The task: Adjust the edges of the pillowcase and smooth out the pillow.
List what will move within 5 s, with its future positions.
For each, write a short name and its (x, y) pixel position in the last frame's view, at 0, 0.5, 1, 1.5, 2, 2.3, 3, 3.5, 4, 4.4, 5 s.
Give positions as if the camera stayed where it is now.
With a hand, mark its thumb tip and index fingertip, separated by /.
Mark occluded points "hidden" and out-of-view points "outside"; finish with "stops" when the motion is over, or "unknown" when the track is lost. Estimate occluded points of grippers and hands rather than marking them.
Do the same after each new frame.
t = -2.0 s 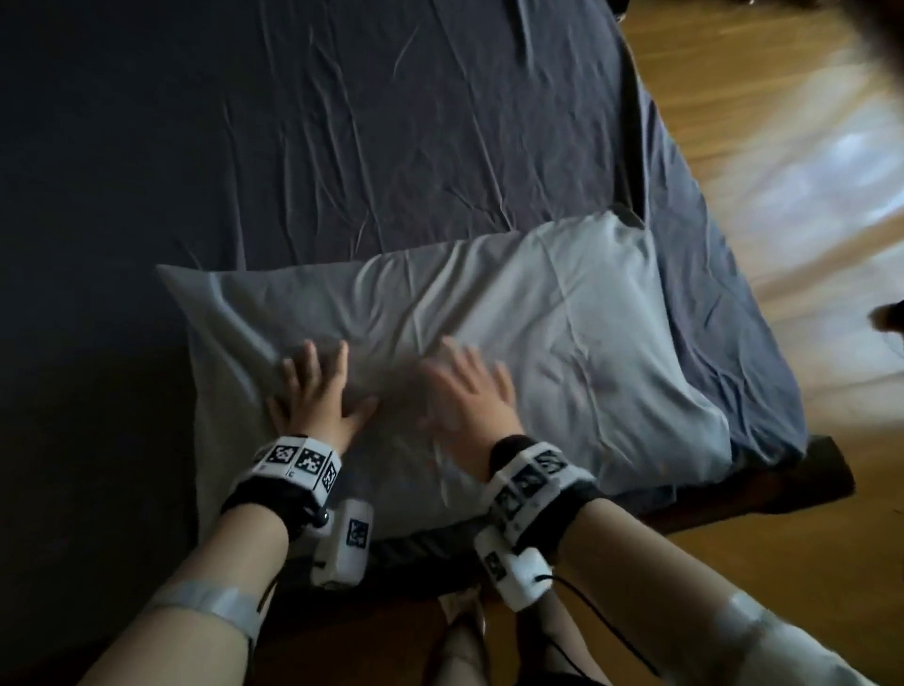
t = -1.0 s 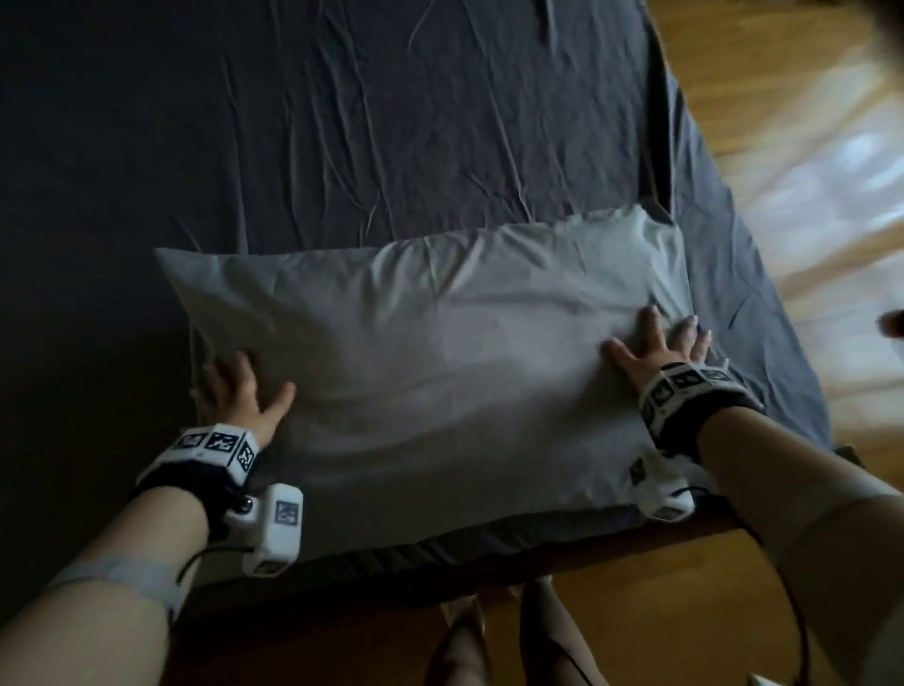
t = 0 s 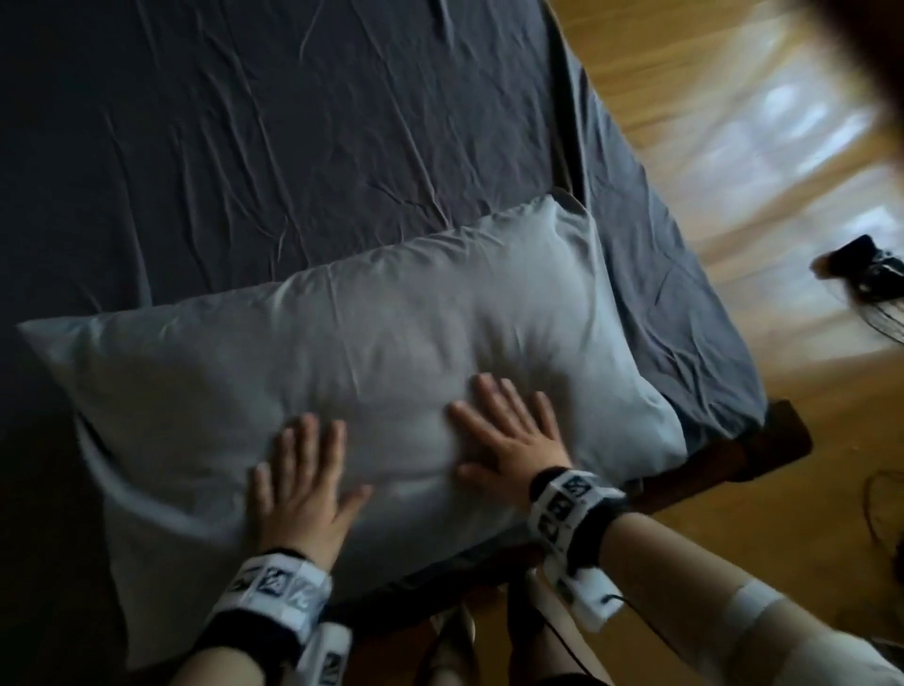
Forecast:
pillow in light gray pillowcase: (360, 424) (379, 397) (496, 397) (518, 382) (533, 372) (528, 374) (517, 375) (532, 376) (506, 398) (561, 382) (534, 392)
left hand: (370, 464)/(337, 441) (466, 376)/(431, 305) (566, 244)/(544, 200) (593, 226)/(530, 229) (568, 234)/(591, 201) (584, 222)/(582, 199) (563, 199)/(564, 210) (600, 217)/(603, 183) (611, 284)/(603, 285) (644, 256)/(668, 259) (612, 262)/(637, 254)
right hand: (453, 466)/(447, 396) (506, 446)/(507, 379) (651, 414)/(659, 409) (651, 418)/(663, 386) (591, 205)/(591, 208) (605, 191)/(596, 198) (601, 305)/(614, 312) (678, 341)/(662, 342) (663, 466)/(675, 452) (716, 464)/(711, 473) (684, 448)/(697, 457)

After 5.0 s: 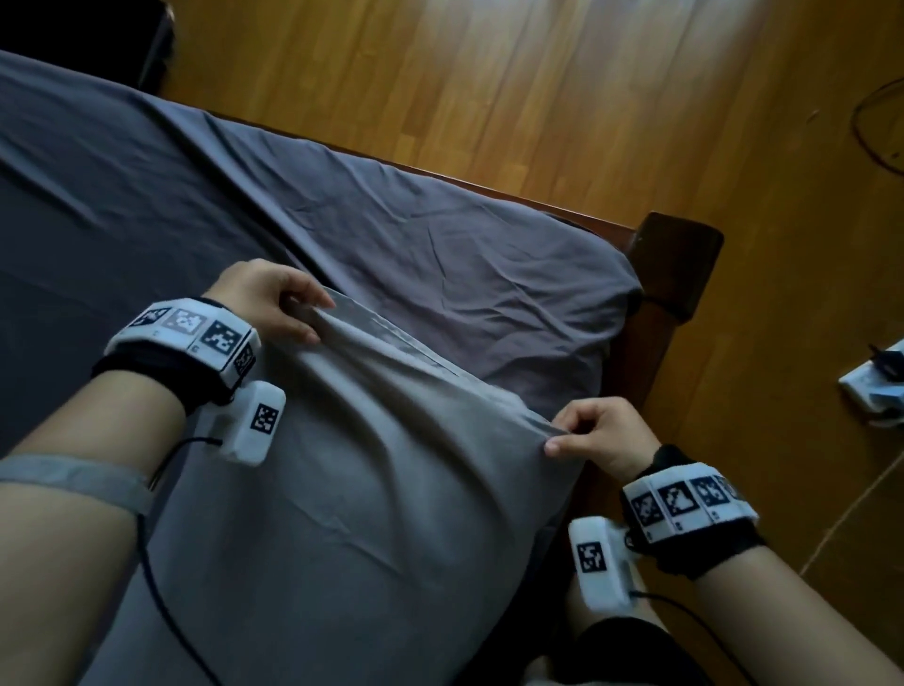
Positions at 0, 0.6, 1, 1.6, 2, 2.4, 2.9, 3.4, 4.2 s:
pillow in light gray pillowcase: (318, 594) (317, 608) (318, 611) (324, 594) (310, 586) (320, 558) (324, 528) (336, 499) (320, 519)
left hand: (316, 346)/(330, 313) (348, 328)/(342, 315) (340, 289)/(336, 293) (336, 322)/(344, 315) (311, 306)/(307, 318) (302, 297)/(294, 300) (291, 266)/(278, 269) (231, 235)/(231, 242) (263, 296)/(248, 277)
right hand: (532, 455)/(557, 444) (558, 411)/(574, 429) (545, 429)/(568, 431) (552, 452)/(566, 419) (531, 433)/(527, 401) (574, 463)/(563, 411) (579, 422)/(578, 379) (578, 399)/(579, 371) (431, 366)/(419, 324)

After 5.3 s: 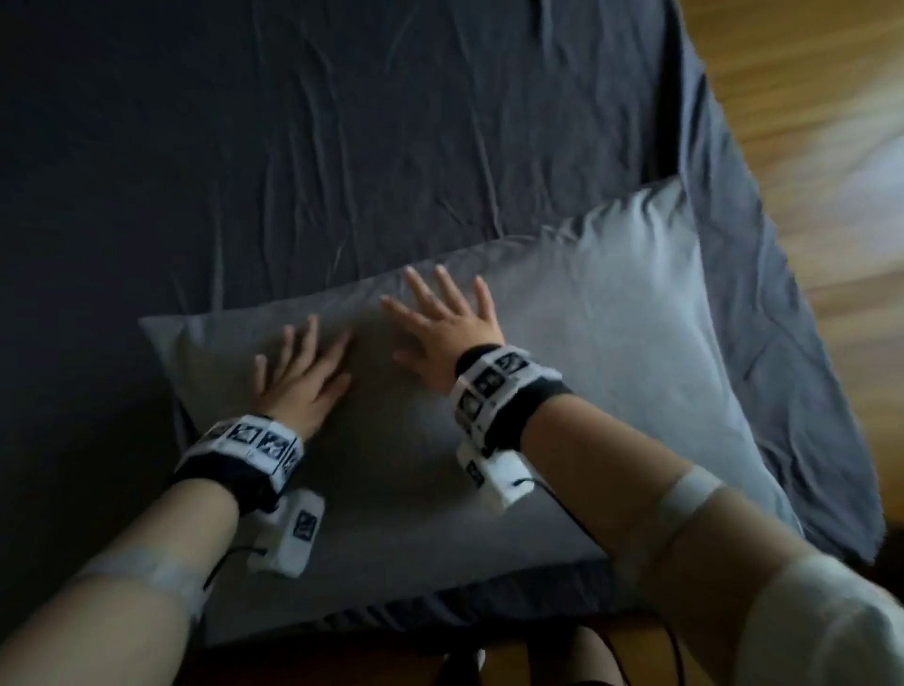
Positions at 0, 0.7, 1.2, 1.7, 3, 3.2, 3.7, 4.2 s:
pillow in light gray pillowcase: (459, 424) (448, 442) (445, 437) (446, 439) (389, 449) (371, 466) (396, 452) (435, 446)
left hand: (343, 376)/(338, 330) (356, 524)/(315, 463) (219, 583)/(225, 589) (241, 654)/(249, 650) (247, 637)/(261, 629) (229, 611)/(224, 621) (194, 488)/(182, 457) (202, 509)/(212, 528)
right hand: (402, 351)/(391, 296) (458, 492)/(467, 426) (485, 529)/(509, 468) (442, 531)/(457, 467) (188, 375)/(216, 346) (195, 335)/(220, 333) (248, 416)/(238, 359) (594, 439)/(628, 387)

